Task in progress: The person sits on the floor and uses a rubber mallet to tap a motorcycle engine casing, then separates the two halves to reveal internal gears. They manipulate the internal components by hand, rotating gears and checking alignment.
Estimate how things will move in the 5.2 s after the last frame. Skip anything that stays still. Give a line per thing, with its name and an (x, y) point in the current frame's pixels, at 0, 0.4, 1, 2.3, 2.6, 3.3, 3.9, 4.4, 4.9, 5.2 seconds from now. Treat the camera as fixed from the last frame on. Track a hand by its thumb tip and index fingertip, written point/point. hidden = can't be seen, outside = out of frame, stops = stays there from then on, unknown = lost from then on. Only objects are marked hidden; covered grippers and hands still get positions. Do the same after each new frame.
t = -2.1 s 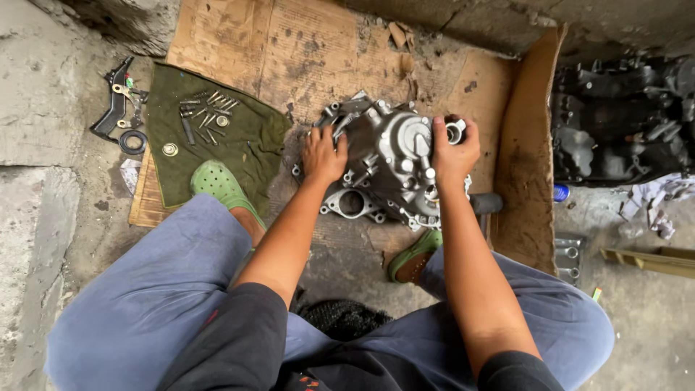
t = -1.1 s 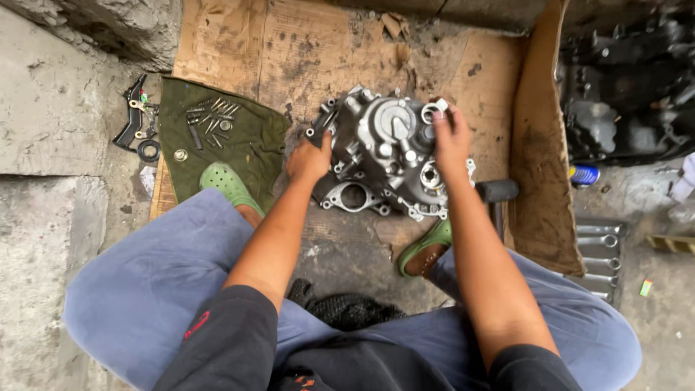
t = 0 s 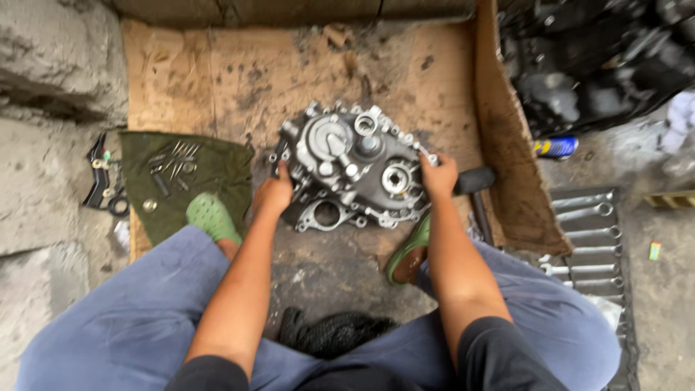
silver metal engine casing: (353, 168) (354, 168) (342, 172) (329, 167) (332, 178) (344, 190) (360, 186) (361, 183) stops
left hand: (281, 160)/(277, 187) (280, 152)/(276, 177) (279, 156)/(281, 180) (284, 173)/(295, 203) (283, 192)/(294, 223) (284, 194)/(272, 205) (318, 186)/(317, 204) (321, 185)/(310, 200) (324, 182)/(314, 187) (317, 176)/(310, 214)
right hand: (418, 149)/(431, 148) (419, 106)/(420, 103) (362, 116)/(372, 99) (406, 115)/(381, 115) (396, 130)/(376, 127) (428, 155)/(434, 151) (437, 164)/(445, 180) (445, 161)/(445, 180) (462, 167)/(448, 173) (464, 164)/(446, 168)

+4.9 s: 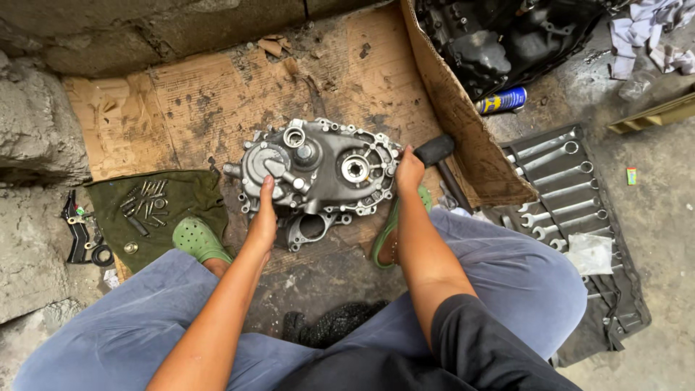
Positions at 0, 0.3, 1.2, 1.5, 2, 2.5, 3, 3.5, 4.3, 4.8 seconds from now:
silver metal engine casing: (318, 177) (317, 175) (329, 172) (331, 166) (329, 162) (314, 162) (294, 165) (296, 165) (290, 166) (293, 170)
left hand: (267, 182)/(269, 191) (265, 179)/(272, 218) (252, 171)/(267, 212) (247, 171)/(266, 211) (250, 177)/(272, 217) (232, 157)/(256, 169) (199, 145)/(211, 186) (204, 148)/(220, 191) (200, 156)/(215, 197) (215, 165)/(220, 183)
right hand: (408, 140)/(399, 149) (409, 136)/(396, 145) (411, 161)/(404, 166) (395, 157)/(395, 170) (392, 149)/(395, 161) (403, 146)/(385, 145) (397, 179)/(368, 180) (397, 182)/(367, 184) (360, 168)/(371, 186) (404, 170)/(403, 185)

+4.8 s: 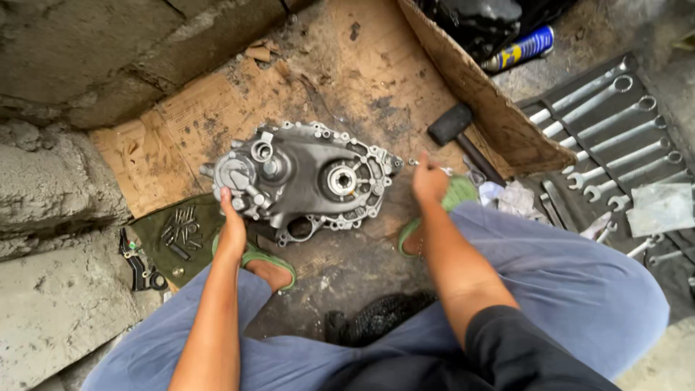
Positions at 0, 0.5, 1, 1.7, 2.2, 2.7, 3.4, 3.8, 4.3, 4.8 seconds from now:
silver metal engine casing: (302, 179) (300, 180) (297, 182) (274, 195) (267, 200) (270, 199) (266, 203) (257, 208) (251, 211) (247, 216)
black rubber mallet: (463, 141) (460, 137) (457, 130) (385, 148) (385, 149) (383, 124) (376, 176) (333, 55) (239, 14) (220, 69)
left hand: (224, 193)/(238, 206) (229, 195)/(244, 206) (230, 192)/(251, 217) (229, 187)/(251, 216) (231, 190)/(255, 220) (229, 188)/(253, 214) (229, 190)/(252, 217) (240, 197)/(256, 217) (276, 223)/(251, 221) (277, 220)/(243, 220)
right hand: (420, 154)/(423, 169) (446, 150)/(455, 143) (456, 145)/(474, 129) (361, 171)/(381, 155) (368, 173)/(384, 154) (369, 148)/(390, 129) (360, 191)/(380, 176) (294, 94)/(329, 66) (216, 54)/(248, 28) unknown

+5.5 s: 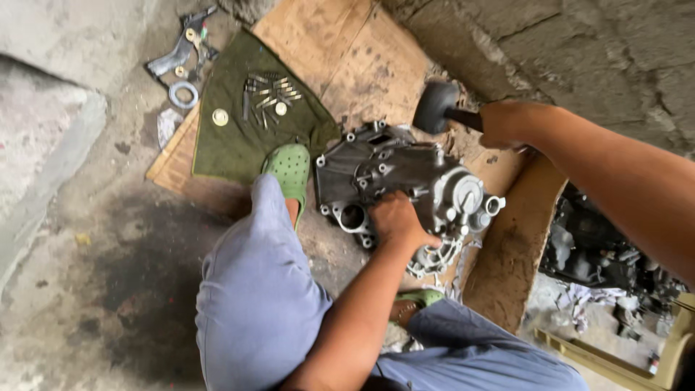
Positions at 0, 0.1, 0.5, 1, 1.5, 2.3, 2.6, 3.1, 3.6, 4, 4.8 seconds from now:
silver metal engine casing: (404, 195) (403, 196) (404, 197) (408, 197) (406, 196) (408, 199) (413, 204) (415, 206) (415, 206) (411, 204) (410, 202)
black rubber mallet: (462, 116) (495, 75) (462, 120) (478, 70) (469, 53) (486, 14) (570, 182) (497, 190) (492, 202) (541, 200) (477, 211)
left hand: (438, 245)/(392, 198) (438, 244)/(392, 197) (441, 244)/(395, 200) (440, 241)/(397, 197) (442, 242)/(396, 197) (438, 247)/(397, 199) (412, 244)/(396, 200) (391, 223)/(388, 195) (389, 212)/(387, 191) (386, 183)/(382, 170) (355, 195)/(343, 185)
right hand: (502, 106)/(508, 96) (520, 99)/(522, 74) (504, 117)/(503, 102) (499, 104)/(502, 98) (490, 87)/(493, 74) (516, 69)/(530, 44) (544, 213)/(564, 203) (530, 260)/(558, 246) (510, 267)/(535, 249) (547, 268)/(557, 267) (485, 234)/(503, 231)

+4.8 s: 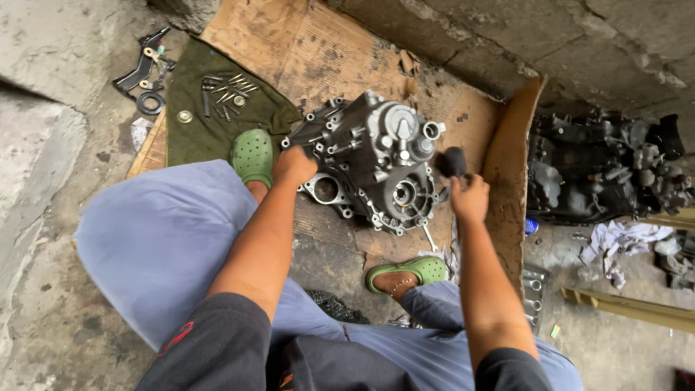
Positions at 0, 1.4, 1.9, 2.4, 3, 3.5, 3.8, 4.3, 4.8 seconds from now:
silver metal engine casing: (367, 161) (378, 167) (386, 171) (391, 169) (386, 167) (385, 168) (377, 160) (378, 161) (382, 156)
black rubber mallet: (455, 172) (459, 196) stops
left hand: (312, 163)/(302, 158) (294, 105)/(288, 124) (361, 95)/(349, 84) (372, 104)/(358, 87) (353, 101)/(334, 84) (329, 215)/(321, 201) (322, 211)/(322, 194) (322, 209)/(318, 196) (283, 148)/(275, 149)
right hand: (452, 180)/(470, 174) (433, 201)/(442, 197) (431, 206)/(442, 202) (430, 206)/(444, 202) (432, 203)/(448, 197) (419, 155)/(454, 146) (403, 123)/(427, 110) (419, 132)/(442, 122) (416, 131)/(429, 125)

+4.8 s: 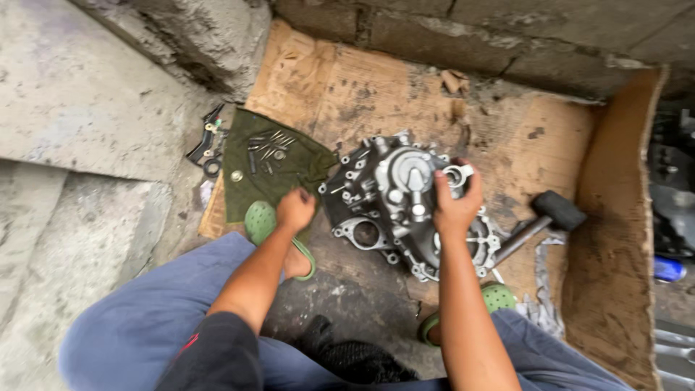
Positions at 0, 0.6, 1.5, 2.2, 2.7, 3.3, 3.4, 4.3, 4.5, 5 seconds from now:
silver metal engine casing: (404, 204) (407, 208) (388, 237) (395, 210) (401, 178) (408, 173) (405, 174) (415, 156) (418, 157) (411, 167)
left hand: (316, 198)/(311, 200) (394, 127)/(402, 131) (316, 190)/(325, 194) (356, 119)/(356, 136) (333, 191)/(313, 179) (342, 177)/(333, 180) (339, 180)/(332, 183) (359, 153)/(356, 159) (358, 157)/(353, 162) (344, 175)/(339, 178)
right hand: (440, 173)/(457, 163) (449, 182)/(459, 168) (365, 262)/(417, 212) (418, 166)/(458, 132) (468, 94)/(474, 88) (486, 79)/(467, 88) (487, 85)/(467, 90) (501, 63)/(483, 74) (500, 64)/(483, 76) (488, 76)/(469, 84)

